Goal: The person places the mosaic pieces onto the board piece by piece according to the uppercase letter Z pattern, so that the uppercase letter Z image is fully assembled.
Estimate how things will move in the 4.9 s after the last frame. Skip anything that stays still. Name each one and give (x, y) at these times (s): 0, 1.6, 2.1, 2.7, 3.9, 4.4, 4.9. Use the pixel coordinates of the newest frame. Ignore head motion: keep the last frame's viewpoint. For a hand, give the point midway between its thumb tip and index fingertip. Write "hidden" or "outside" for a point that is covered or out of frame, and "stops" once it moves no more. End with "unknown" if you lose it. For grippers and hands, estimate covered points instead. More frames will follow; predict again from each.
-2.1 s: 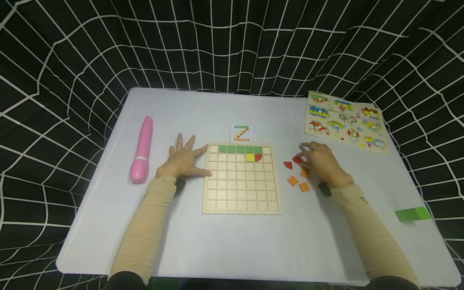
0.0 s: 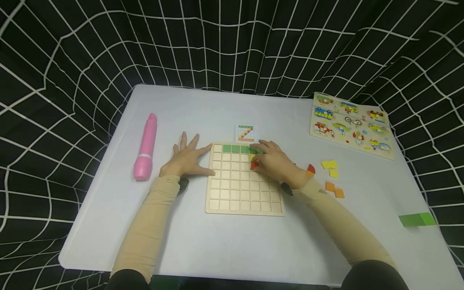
yellow square tile: (334, 173) (334, 173) (334, 173) (335, 173) (266, 159) (245, 165) (245, 165)
right hand: (258, 168) (331, 167) (340, 174) (342, 177) (273, 161) (253, 168) (253, 166)

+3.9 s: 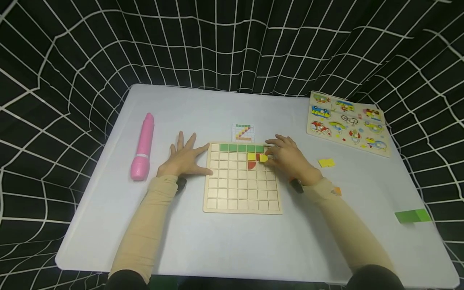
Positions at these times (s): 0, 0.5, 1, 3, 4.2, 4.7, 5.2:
yellow square tile: (263, 158) (243, 164) stops
red quarter-circle tile: (308, 166) (308, 166) (308, 166) (308, 163) (305, 160) (275, 159) (248, 169)
right hand: (271, 160) (250, 166) (250, 165) (311, 164) (309, 163) (279, 160) (250, 173)

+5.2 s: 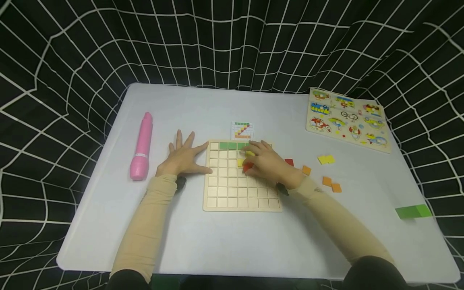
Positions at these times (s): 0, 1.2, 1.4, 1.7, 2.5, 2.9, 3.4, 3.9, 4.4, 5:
yellow square tile: (323, 160) (323, 160) (323, 160) (323, 160) (323, 160) (323, 160) (323, 160) (322, 159) (296, 154) (246, 165)
right hand: (249, 171) (246, 174) (247, 174) (247, 173) (296, 163) (308, 158) (329, 162) (327, 161) (302, 156) (252, 167)

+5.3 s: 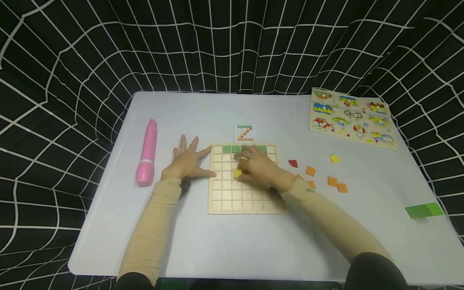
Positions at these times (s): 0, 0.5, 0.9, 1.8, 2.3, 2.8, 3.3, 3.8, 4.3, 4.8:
red quarter-circle tile: (293, 163) (293, 163) (293, 163) (293, 163) (288, 161) (257, 169) (238, 182) stops
right hand: (244, 175) (241, 177) (258, 167) (300, 166) (294, 163) (262, 171) (243, 183) (241, 183) (278, 165) (324, 158)

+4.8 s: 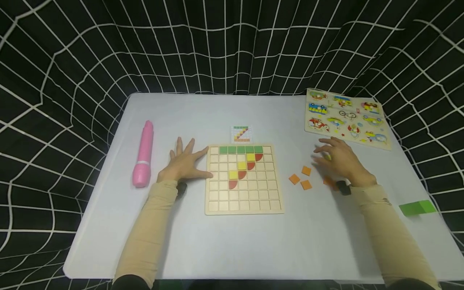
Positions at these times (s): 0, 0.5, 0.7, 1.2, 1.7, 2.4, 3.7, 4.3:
yellow square tile: (328, 158) (330, 159) (330, 160) (308, 155) (262, 161) (225, 181) (222, 184) (222, 184)
right hand: (318, 157) (336, 160) (336, 161) (316, 158) (269, 162) (232, 183) (262, 172) (296, 176)

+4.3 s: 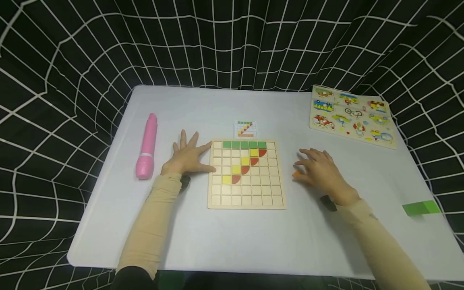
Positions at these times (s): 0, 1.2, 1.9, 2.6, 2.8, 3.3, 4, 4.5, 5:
orange square tile: (297, 175) (278, 170) (231, 187) (225, 188) stops
right hand: (300, 173) (285, 171) (237, 186) (231, 186) (231, 187) (232, 188) (280, 164) (314, 163) (316, 169)

